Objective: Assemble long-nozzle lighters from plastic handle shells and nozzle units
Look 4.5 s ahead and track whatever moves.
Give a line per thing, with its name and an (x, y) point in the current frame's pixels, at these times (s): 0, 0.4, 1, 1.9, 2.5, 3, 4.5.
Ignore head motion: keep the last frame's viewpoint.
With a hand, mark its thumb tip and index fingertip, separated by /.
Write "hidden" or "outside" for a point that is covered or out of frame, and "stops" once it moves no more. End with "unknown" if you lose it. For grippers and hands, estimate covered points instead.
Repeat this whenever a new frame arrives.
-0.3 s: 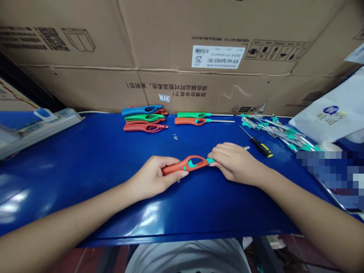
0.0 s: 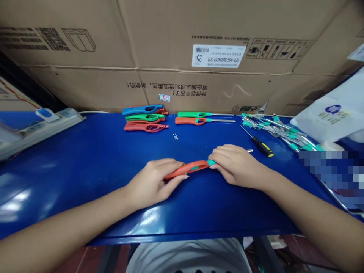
orange long-nozzle lighter: (193, 167) (196, 155) (197, 158) (200, 157) (201, 158) (203, 160) (204, 165)
black and yellow screwdriver: (259, 144) (259, 144) (259, 144) (259, 144) hidden hidden (175, 113)
left hand: (187, 177)/(188, 173) (184, 163)/(183, 149) (182, 167)/(183, 155) (180, 163)/(183, 152) (180, 163)/(182, 155) (181, 165)/(184, 157) (182, 173)/(187, 163)
right hand: (210, 165)/(210, 165) (216, 153)/(214, 151) (216, 157)/(212, 153) (226, 156)/(219, 153) (244, 140)/(248, 131) (252, 140)/(252, 133) (169, 113)/(177, 114)

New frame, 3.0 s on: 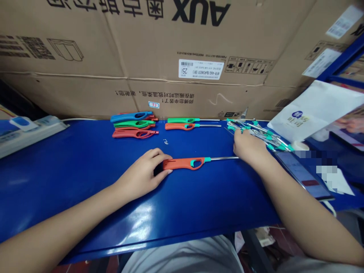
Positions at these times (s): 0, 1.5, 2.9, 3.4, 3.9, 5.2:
black and yellow screwdriver: hidden (163, 120) (180, 112) (182, 112) (182, 112) (202, 138)
tiny silver screw: hidden hidden hidden hidden (161, 152) (172, 163)
left hand: (171, 169)/(174, 161) (172, 178)/(177, 167) (166, 156)/(169, 143) (166, 156)/(170, 147) (159, 156)/(162, 152) (177, 171)/(177, 165)
right hand: (236, 143)/(235, 136) (158, 121)/(165, 121) (179, 102)/(187, 107) (180, 102)/(188, 107) (181, 102)/(188, 108) (205, 125)/(206, 131)

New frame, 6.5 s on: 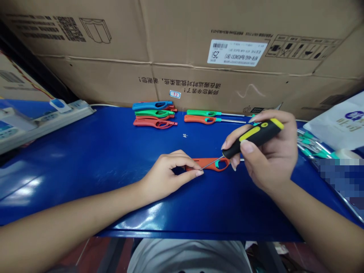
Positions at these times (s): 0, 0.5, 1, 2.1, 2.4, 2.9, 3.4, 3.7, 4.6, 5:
orange long-nozzle lighter: (215, 164) (215, 164) (218, 171) (217, 172) stops
black and yellow screwdriver: (245, 142) (245, 134) (231, 149) (231, 151) (226, 154) (224, 155) (221, 156) (219, 160) (215, 156) (218, 157)
tiny silver screw: (202, 169) (201, 162) (195, 174) (196, 176) (195, 177) (194, 177) hidden hidden hidden hidden
left hand: (202, 173)/(203, 172) (195, 174)/(199, 153) (204, 189)/(206, 169) (202, 187)/(207, 168) (198, 186)/(205, 169) (197, 185)/(205, 171) (197, 184)/(204, 173) (197, 184)/(203, 175) (199, 186)/(205, 174) (200, 186)/(206, 175)
right hand: (241, 143)/(255, 125) (238, 136)/(259, 113) (221, 161)/(233, 130) (221, 164)/(238, 132) (217, 168)/(230, 137) (215, 170)/(226, 138) (210, 170)/(221, 138) (208, 169)/(213, 143) (217, 161)/(211, 136) (214, 165)/(212, 133)

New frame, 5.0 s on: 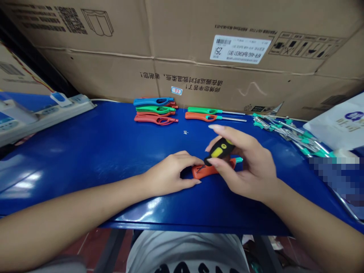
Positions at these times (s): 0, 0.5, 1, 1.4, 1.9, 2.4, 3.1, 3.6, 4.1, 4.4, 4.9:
black and yellow screwdriver: (218, 151) (226, 155) (219, 152) (221, 155) (218, 153) (217, 154) (219, 151) (221, 155) (214, 153) (218, 151) (212, 162)
right hand: (214, 160)/(214, 127) (222, 155)/(220, 127) (224, 160)/(213, 130) (216, 162)/(212, 131) (220, 160)/(209, 136) (218, 159)/(210, 133) (216, 157)/(212, 135) (215, 159)/(209, 133) (218, 161)/(207, 133) (223, 159)/(208, 134) (219, 167)/(205, 147)

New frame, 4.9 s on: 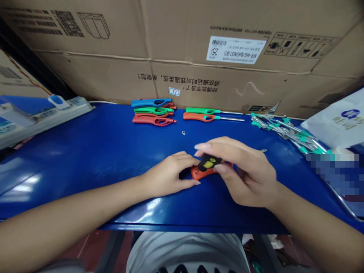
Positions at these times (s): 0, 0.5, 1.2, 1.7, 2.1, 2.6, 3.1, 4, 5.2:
orange long-nozzle lighter: (212, 171) (203, 172) (204, 173) (201, 173) (202, 173) (211, 171) (201, 172) (214, 168) (214, 169)
black and yellow screwdriver: (208, 162) (213, 161) (209, 161) (216, 163) (217, 164) (211, 159) (213, 164) (212, 154) (212, 159)
right hand: (215, 167)/(201, 148) (206, 172)/(201, 146) (209, 169)/(197, 149) (212, 168)/(202, 147) (214, 167)/(203, 151) (219, 166)/(197, 146) (209, 171)/(201, 154) (217, 160)/(201, 139) (215, 167)/(200, 145)

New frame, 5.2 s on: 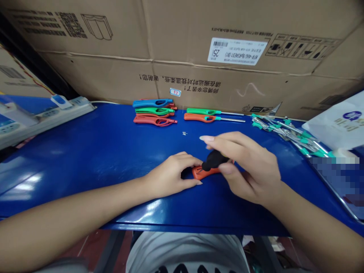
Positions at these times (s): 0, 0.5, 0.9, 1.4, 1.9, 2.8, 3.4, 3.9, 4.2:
orange long-nozzle lighter: (215, 170) (214, 170) (202, 174) (216, 171) (211, 170) (207, 111) (207, 112) (208, 108) (209, 108)
black and yellow screwdriver: (213, 159) (211, 161) (208, 167) (263, 113) (264, 134) (269, 142) (265, 142) hidden hidden
left hand: (202, 183)/(204, 172) (201, 181)/(204, 171) (200, 180)/(207, 170) (189, 178)/(203, 159) (190, 173)/(193, 167) (198, 112)/(197, 106) (200, 114)/(203, 111) (204, 115)/(205, 107) (205, 116)/(205, 106)
right hand: (216, 167)/(201, 145) (216, 168)/(199, 151) (213, 168)/(196, 160) (273, 99)/(272, 93) (264, 141)/(259, 135) (272, 153)/(264, 143) (262, 143)/(259, 139) (258, 141)/(255, 139) (258, 141)/(255, 139)

